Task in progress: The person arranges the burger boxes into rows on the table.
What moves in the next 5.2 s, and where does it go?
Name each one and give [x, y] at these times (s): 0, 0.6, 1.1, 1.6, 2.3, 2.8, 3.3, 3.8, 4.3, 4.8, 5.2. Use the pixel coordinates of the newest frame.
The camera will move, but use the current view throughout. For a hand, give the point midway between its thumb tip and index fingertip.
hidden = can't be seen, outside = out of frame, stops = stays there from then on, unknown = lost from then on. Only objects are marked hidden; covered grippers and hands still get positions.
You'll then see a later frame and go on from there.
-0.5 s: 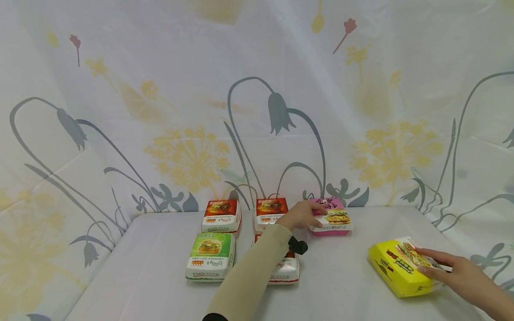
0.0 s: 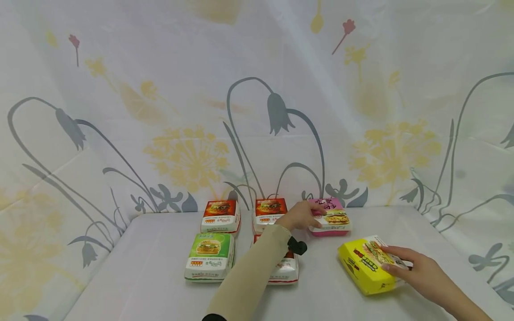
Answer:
yellow burger box: [370, 264] [346, 262] stops
left hand: [325, 220] [326, 221] [328, 217] [330, 217] [332, 250] [331, 256] [331, 259] [332, 259] [333, 256] [330, 253] [329, 259]
right hand: [381, 255] [355, 253] [354, 253] [354, 253] [353, 253] [355, 256] [360, 252] [359, 240] [357, 246] [357, 249] [358, 254]

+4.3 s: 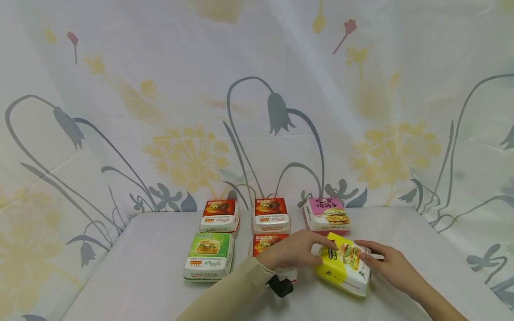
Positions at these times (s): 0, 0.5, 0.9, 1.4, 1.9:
left hand: [332, 256] [329, 253] [329, 259] [332, 264] [334, 267]
right hand: [356, 247] [356, 249] [357, 254] [357, 258] [355, 265]

